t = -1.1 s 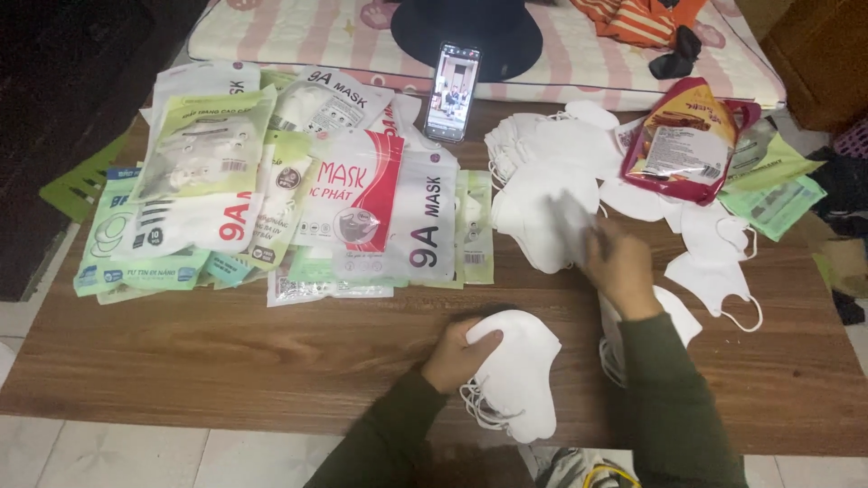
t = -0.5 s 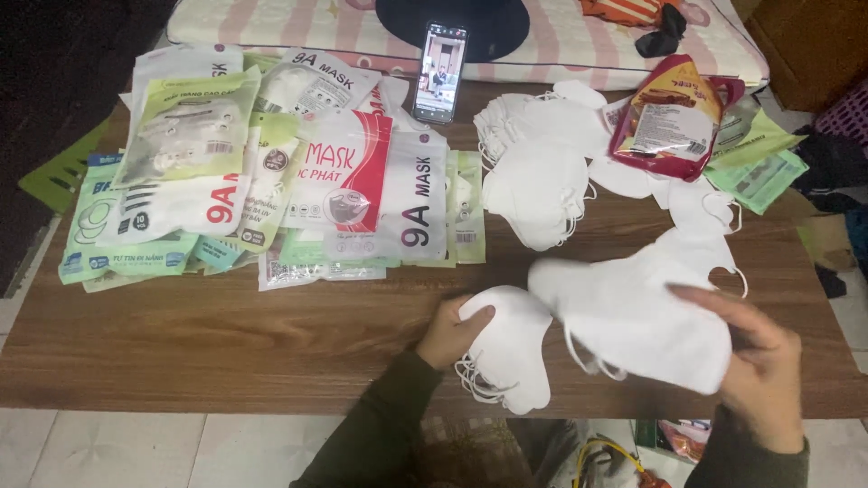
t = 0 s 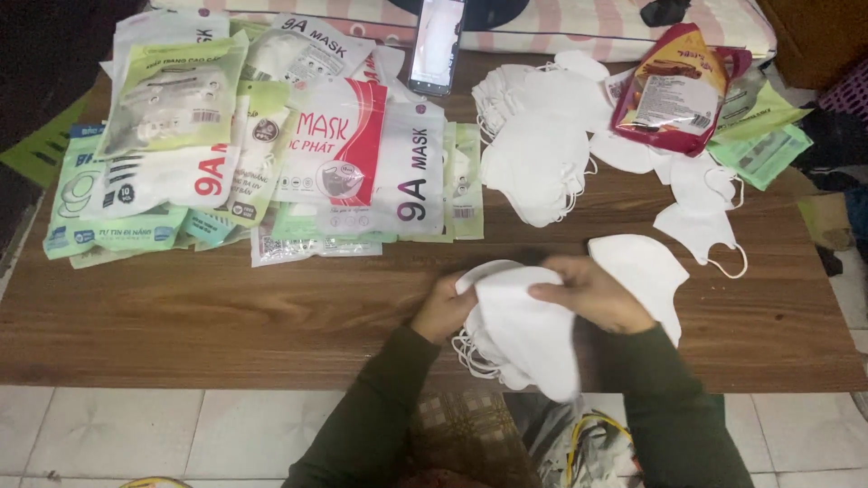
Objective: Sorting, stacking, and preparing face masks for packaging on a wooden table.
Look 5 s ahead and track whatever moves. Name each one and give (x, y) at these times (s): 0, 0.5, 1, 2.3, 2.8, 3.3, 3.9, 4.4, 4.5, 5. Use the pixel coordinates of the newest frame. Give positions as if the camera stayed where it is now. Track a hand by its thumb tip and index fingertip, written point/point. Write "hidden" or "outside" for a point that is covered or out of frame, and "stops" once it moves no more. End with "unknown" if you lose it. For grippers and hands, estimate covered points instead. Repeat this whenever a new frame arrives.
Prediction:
stack of white face masks: (488, 339) (502, 327) (501, 317) (505, 323) (504, 322) (505, 326) (502, 324) (487, 328) (487, 329) (499, 327)
white folded face mask: (529, 325) (507, 309) (506, 303) hidden hidden hidden hidden hidden hidden hidden
white folded face mask: (533, 168) (533, 168) (530, 163) (507, 293) (508, 291) (507, 296) (505, 292) hidden hidden hidden
white folded face mask: hidden hidden hidden (530, 174) (530, 178) (529, 178) (551, 163) (505, 285) (504, 285) (499, 294)
left hand: (492, 281)/(497, 287) (490, 291)/(469, 245) (482, 283)/(491, 280) (486, 268)/(486, 287) (485, 271)/(486, 284) (485, 271)/(488, 282) (485, 272)/(487, 283) (477, 263)/(499, 277) (472, 265)/(497, 281) (485, 274)/(487, 279)
right hand: (536, 287)/(535, 285) (533, 215)/(537, 212) (544, 171)/(569, 156) (534, 186)/(558, 168) (548, 173)/(557, 169) (534, 185)/(555, 165) (560, 187)/(570, 185) (499, 319)/(500, 317) (498, 317)/(499, 313) (512, 293)/(512, 278)

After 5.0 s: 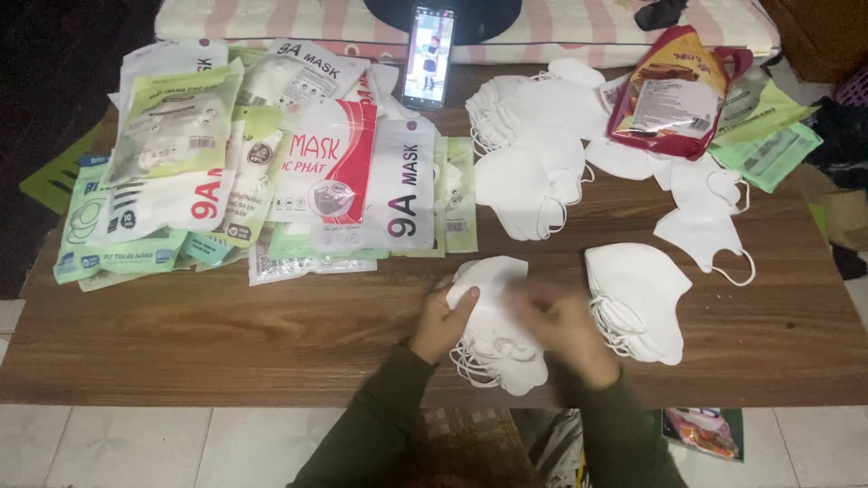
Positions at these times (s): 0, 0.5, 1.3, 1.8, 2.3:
white folded face mask: (525, 186) (521, 184) (490, 311) (488, 319) (496, 318)
left hand: (479, 286)/(483, 290) (475, 289)/(479, 278) (454, 287)/(471, 270) (466, 304)/(437, 267) (468, 307)/(479, 297)
right hand: (506, 304)/(506, 288) (534, 202)/(546, 195) (516, 348)/(508, 343) (507, 352)/(508, 327) (516, 190)/(547, 167)

